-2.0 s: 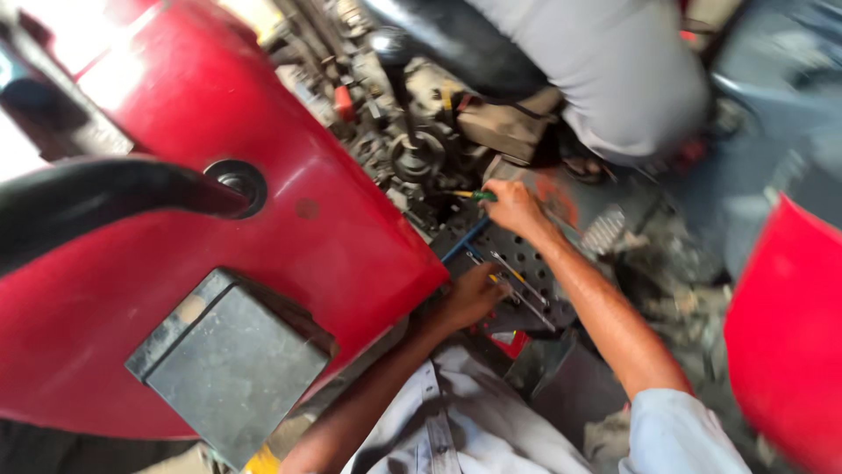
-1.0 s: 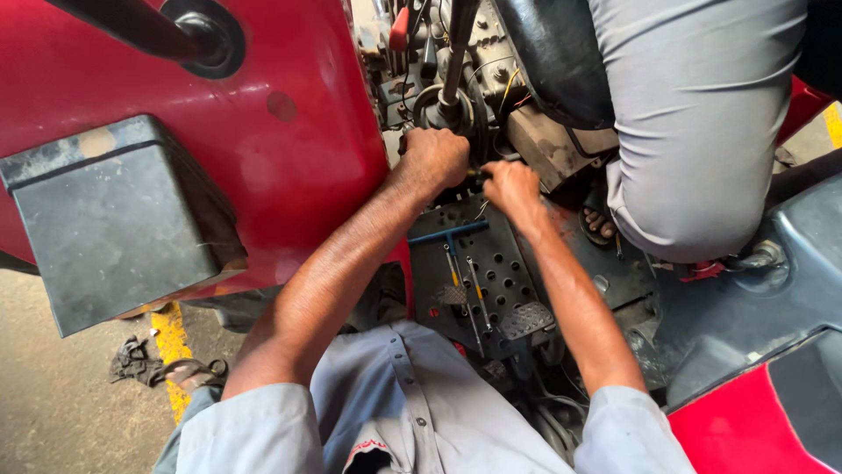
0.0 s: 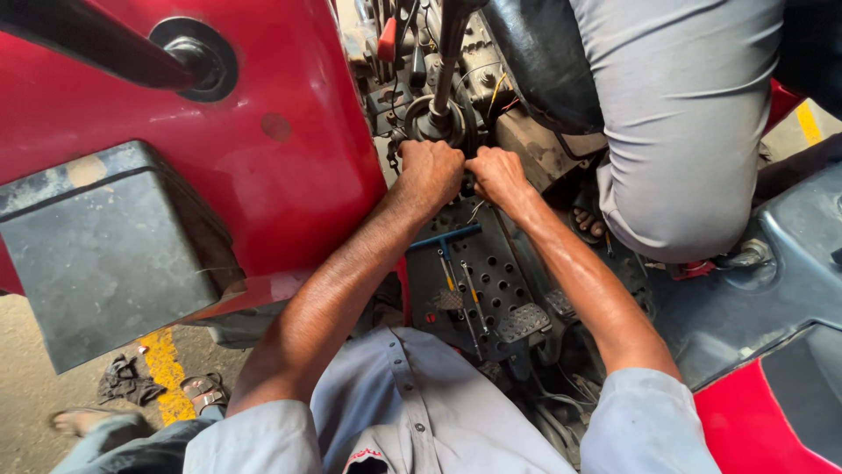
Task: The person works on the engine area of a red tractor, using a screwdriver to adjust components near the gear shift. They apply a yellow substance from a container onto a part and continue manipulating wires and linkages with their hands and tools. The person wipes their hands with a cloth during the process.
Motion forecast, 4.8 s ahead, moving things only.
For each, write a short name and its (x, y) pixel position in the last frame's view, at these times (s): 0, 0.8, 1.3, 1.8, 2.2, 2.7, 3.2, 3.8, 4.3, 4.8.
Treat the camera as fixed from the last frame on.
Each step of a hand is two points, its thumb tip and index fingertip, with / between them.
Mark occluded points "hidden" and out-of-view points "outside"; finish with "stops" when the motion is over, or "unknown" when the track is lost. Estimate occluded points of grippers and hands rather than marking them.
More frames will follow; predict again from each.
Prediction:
screwdriver with green handle and yellow shaft: hidden hidden hidden hidden hidden (468, 160) (467, 164) (476, 209) (473, 197) (481, 171)
right hand: (481, 178)/(470, 169) (478, 173)/(471, 170) (477, 172)/(471, 167) (455, 183)/(463, 186) (447, 203)/(451, 197) (477, 168)/(473, 165) (478, 170)/(472, 166) (482, 219)/(478, 225) (476, 201)/(483, 196) (492, 171)/(491, 166)

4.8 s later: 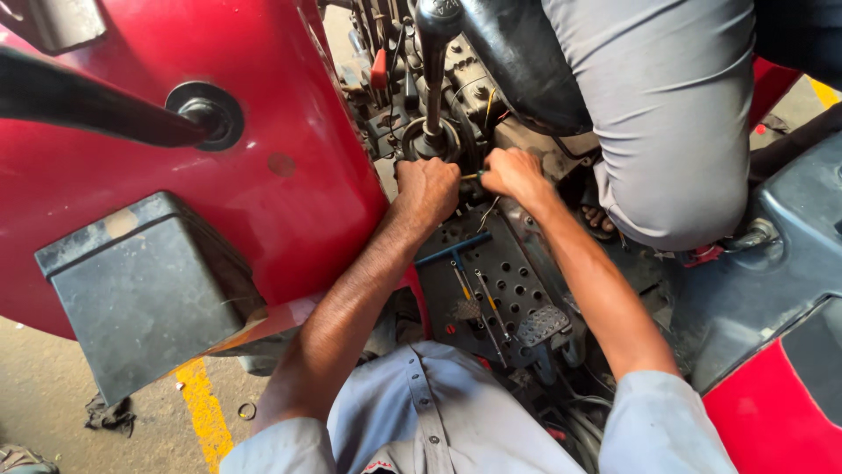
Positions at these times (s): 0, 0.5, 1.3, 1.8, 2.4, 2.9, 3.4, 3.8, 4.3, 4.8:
screwdriver with green handle and yellow shaft: (478, 175) (494, 211) (463, 238) (452, 272) (446, 260) (450, 261) (469, 273) (472, 267) (480, 278) (517, 321)
left hand: (442, 187)/(442, 189) (445, 186)/(445, 190) (462, 250)/(460, 265) (454, 272)/(461, 285) (448, 265)/(456, 279) (450, 267)/(459, 280) (466, 266)/(481, 283) (466, 264)/(485, 286) (466, 282)/(485, 303) (504, 319)/(516, 353)
right hand: (488, 175)/(487, 170) (500, 220)/(506, 210) (563, 256)/(524, 232) (488, 225)/(476, 214) (449, 223)/(444, 218) (485, 211)/(474, 184) (484, 245)/(491, 199) (500, 241)/(505, 201) (524, 209)/(474, 160) (495, 213)/(474, 179)

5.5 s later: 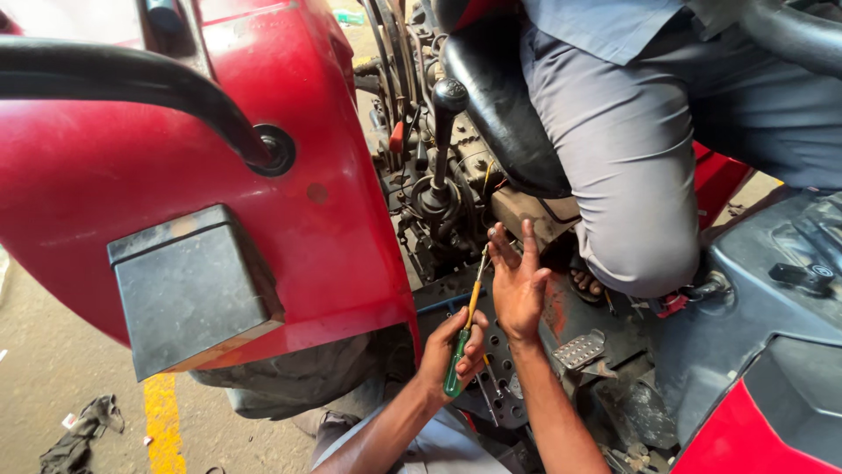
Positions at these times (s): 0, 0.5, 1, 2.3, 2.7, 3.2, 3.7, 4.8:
screwdriver with green handle and yellow shaft: (471, 313) (466, 317) (468, 311) (470, 288) (491, 295) (502, 298) (510, 292) (498, 277)
left hand: (461, 308)/(481, 323) (456, 309)/(469, 322) (457, 310)/(475, 331) (467, 289)/(474, 290) (466, 272)/(474, 268) (459, 254)/(468, 248) (460, 265)/(469, 227) (436, 264)/(436, 233)
right hand: (552, 272)/(526, 219) (505, 282)/(505, 230) (539, 268)/(521, 238) (476, 319)/(481, 308) (505, 312)/(495, 308) (520, 312)/(505, 310) (526, 312)/(516, 304) (503, 291)/(507, 278)

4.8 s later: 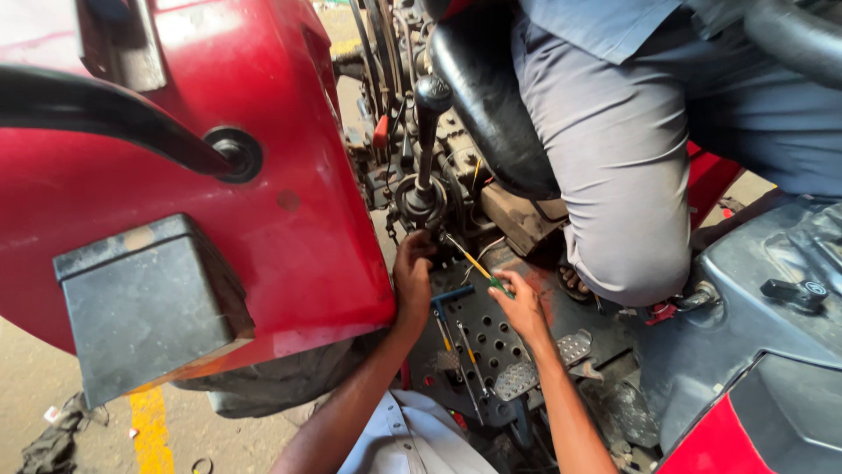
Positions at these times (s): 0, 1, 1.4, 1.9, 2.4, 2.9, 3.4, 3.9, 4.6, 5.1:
screwdriver with green handle and yellow shaft: (487, 275) (460, 234) (466, 238) (447, 254) (441, 251) (458, 241) (460, 250) (451, 259) (423, 268) (464, 263)
left hand: (423, 264)/(423, 232) (417, 262)/(414, 236) (416, 264)/(414, 240) (424, 282)/(415, 261) (426, 283)/(418, 262) (427, 283)/(422, 263) (427, 281)/(424, 262) (427, 280)/(423, 263) (426, 280)/(426, 265) (431, 286)/(430, 270)
right hand: (492, 290)/(496, 276) (465, 232)/(476, 230) (473, 236)/(482, 234) (455, 258)/(456, 252) (447, 251)/(445, 250) (466, 239)/(461, 230) (465, 249)/(461, 250) (459, 257)/(452, 261) (436, 274)/(427, 281) (465, 269)/(467, 264)

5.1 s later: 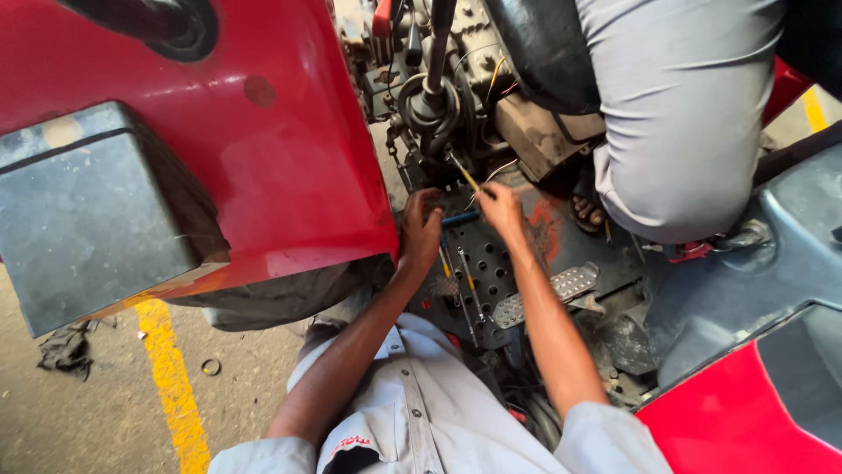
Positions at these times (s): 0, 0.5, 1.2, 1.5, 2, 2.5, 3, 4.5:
screwdriver with green handle and yellow shaft: (475, 186) (457, 194) (430, 208) (429, 202) (432, 199) (433, 198) (433, 197) (438, 204)
left hand: (437, 209)/(438, 191) (441, 212)/(440, 194) (435, 195)/(442, 193) (435, 193)/(441, 193) (439, 197)/(447, 197) (440, 196)/(446, 198) (440, 197)/(446, 197) (446, 197)/(454, 198)
right hand: (475, 192)/(478, 188) (487, 177)/(488, 168) (446, 171)/(455, 140) (426, 166)/(442, 140) (468, 164)/(447, 139) (428, 162)/(435, 153) (429, 160)/(431, 151) (444, 189)/(440, 176)

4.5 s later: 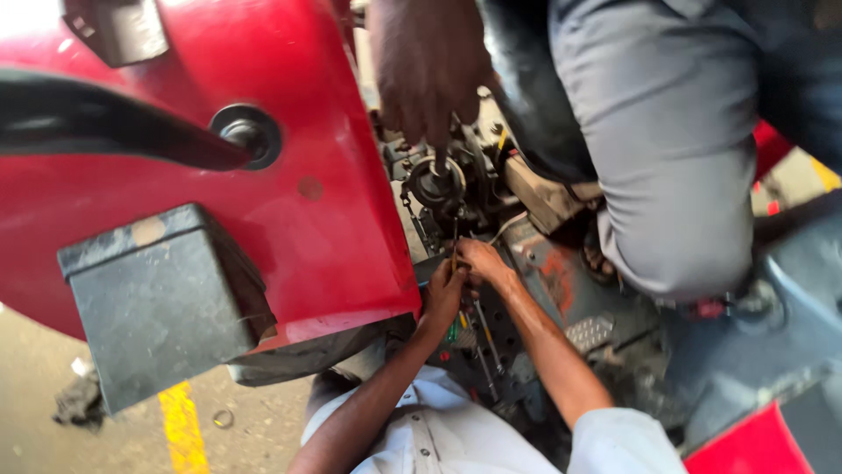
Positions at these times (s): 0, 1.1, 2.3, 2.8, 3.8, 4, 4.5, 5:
screwdriver with green handle and yellow shaft: (454, 274) outside hidden hidden hidden hidden hidden hidden
left hand: (462, 267)/(469, 267) (443, 404)/(455, 385) (428, 162)/(422, 152) (444, 161)/(449, 157) (469, 184)/(448, 151) (470, 184)/(453, 156) (471, 186)/(433, 162) (452, 188)/(437, 171)
right hand: (459, 255)/(454, 242) outside (443, 130)/(438, 150) (453, 159)/(458, 153) (466, 155)/(456, 163) (455, 155)/(448, 164) (460, 158)/(452, 160) (450, 166)/(445, 175)

